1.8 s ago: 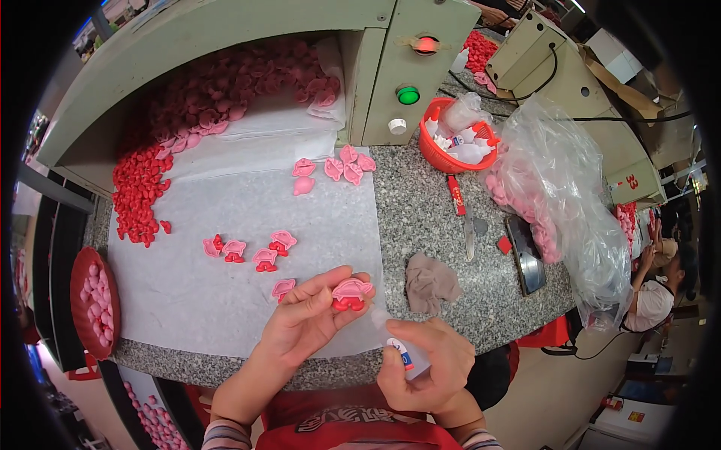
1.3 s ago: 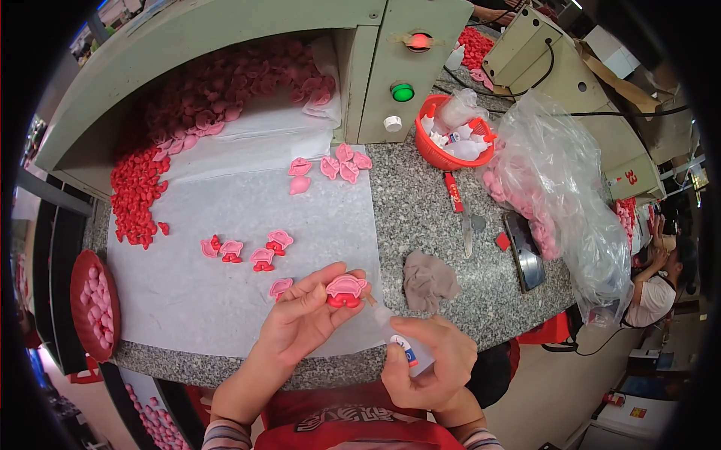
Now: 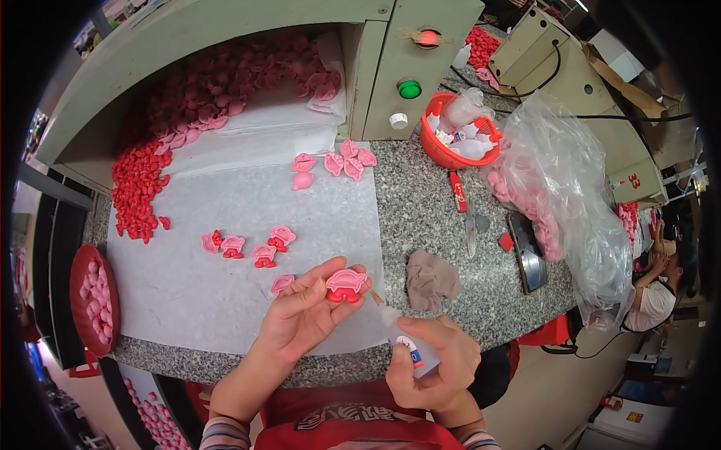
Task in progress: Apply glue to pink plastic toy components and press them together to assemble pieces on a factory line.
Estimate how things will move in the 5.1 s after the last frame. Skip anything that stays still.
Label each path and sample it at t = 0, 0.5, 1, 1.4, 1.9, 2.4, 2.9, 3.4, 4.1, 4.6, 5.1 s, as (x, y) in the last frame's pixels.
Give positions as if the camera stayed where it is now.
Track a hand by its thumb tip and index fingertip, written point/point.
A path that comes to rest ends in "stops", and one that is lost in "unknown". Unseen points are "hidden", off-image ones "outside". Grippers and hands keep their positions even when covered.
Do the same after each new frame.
small glue bottle: (410, 344) (404, 348) (402, 353) (403, 354) (403, 356) (394, 361) (390, 357) (384, 357) (382, 356) (459, 234) (452, 210)
right hand: (400, 344)/(411, 324) (396, 347)/(404, 325) (395, 352)/(399, 329) (394, 353)/(401, 329) (395, 355)/(402, 330) (388, 361)/(394, 336) (386, 357)/(389, 333) (373, 352)/(380, 330) (370, 353)/(377, 328) (442, 245)/(454, 227) (431, 227)/(439, 213)

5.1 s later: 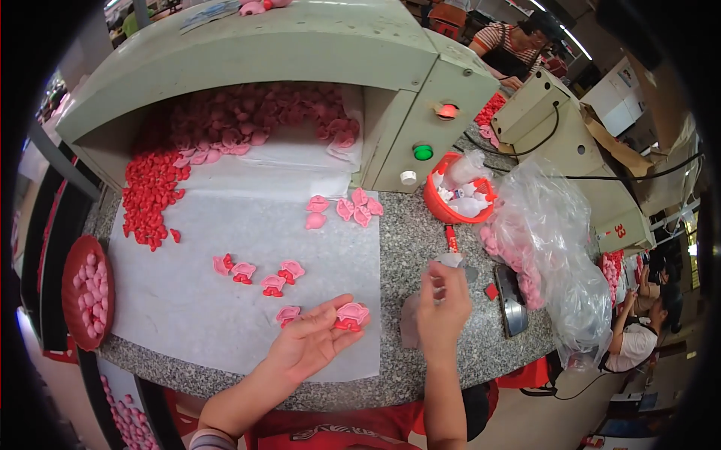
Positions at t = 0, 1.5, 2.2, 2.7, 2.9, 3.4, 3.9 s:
pink toy half with red feet: (350, 316) (353, 319) (359, 325) (365, 326) (365, 325) (366, 334) (364, 335)
pink plastic half shell: (362, 216) (358, 324) (358, 327) (362, 329) (363, 328) (366, 336) (365, 338)
left hand: (330, 310)/(347, 296) (336, 315)/(355, 298) (346, 329)/(359, 306) (350, 332)/(365, 310) (353, 337)/(366, 310) (363, 352)/(367, 316) (361, 353)/(368, 321)
right hand: (426, 275)/(435, 263) (368, 333)/(373, 315) (371, 336)/(377, 320) (372, 337)/(381, 323) (373, 338)/(380, 326) (377, 346)/(380, 338) (372, 347)/(378, 343)

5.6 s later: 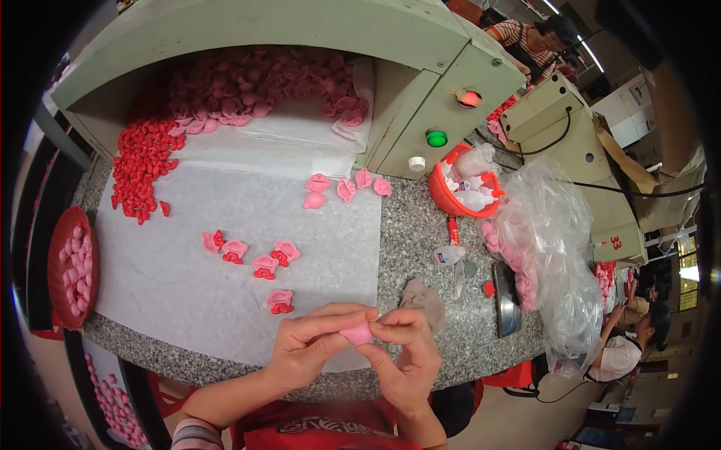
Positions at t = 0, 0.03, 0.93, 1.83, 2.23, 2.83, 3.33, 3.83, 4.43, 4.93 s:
pink toy half with red feet: (357, 330) (356, 330) (358, 335) (363, 327) (362, 319) (367, 341) (368, 351) (354, 334) (364, 346) (367, 351)
pink plastic half shell: (357, 335) (356, 335) (358, 340) (364, 331) (364, 322) (362, 341) (361, 351) (346, 336) (358, 347) (359, 350)
left hand: (345, 341)/(361, 316) (343, 342)/(360, 316) (339, 344)/(357, 322) (347, 334)/(356, 314) (343, 326)/(352, 306) (364, 362)/(372, 329) (366, 366)/(374, 338) (345, 343)/(362, 319) (363, 359)/(369, 331) (366, 366)/(371, 340)
right hand: (359, 347)/(373, 330) (359, 348)/(372, 331) (365, 349)/(375, 338) (352, 347)/(379, 331) (365, 332)/(374, 316) (384, 330)/(365, 325) (322, 374)/(351, 300) (324, 359)/(368, 325) (321, 367)/(365, 295) (321, 364)/(345, 319)

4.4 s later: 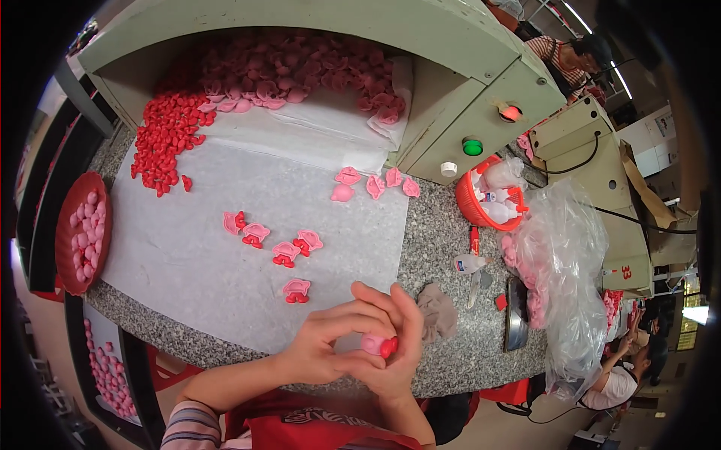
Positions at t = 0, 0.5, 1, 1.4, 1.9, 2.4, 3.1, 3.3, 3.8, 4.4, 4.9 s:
pink toy half with red feet: (380, 345) (381, 350) (378, 342) (371, 335) (374, 330) (381, 340) (379, 322) (378, 324) (369, 313) (364, 309) (365, 327)
pink plastic half shell: (373, 345) (373, 349) (371, 343) (370, 337) (373, 333) (381, 343) (374, 319) (372, 324) (364, 314) (365, 320) (373, 330)
grey-brown cloth rag: (436, 312) (436, 312) (436, 312) (436, 312) (436, 312) (436, 312) (432, 308) (429, 310) (406, 321) (421, 296) (421, 296)
left hand: (376, 358)/(386, 330) (377, 365)/(387, 340) (376, 344)/(386, 330) (370, 334)/(382, 322) (377, 335)/(381, 317) (385, 351)/(388, 327) (378, 339)/(383, 302) (379, 340)/(382, 307) (368, 323)/(368, 298) (347, 302)/(378, 294) (357, 344)/(371, 310)
right hand: (333, 361)/(387, 294) (333, 358)/(364, 315) (350, 356)/(382, 336) (368, 341)/(381, 336) (376, 338)/(387, 333) (383, 349)/(395, 337) (423, 309)/(429, 302) (427, 312)/(432, 306) (398, 319)/(411, 314) (358, 329)/(384, 310) (366, 342)/(385, 331)

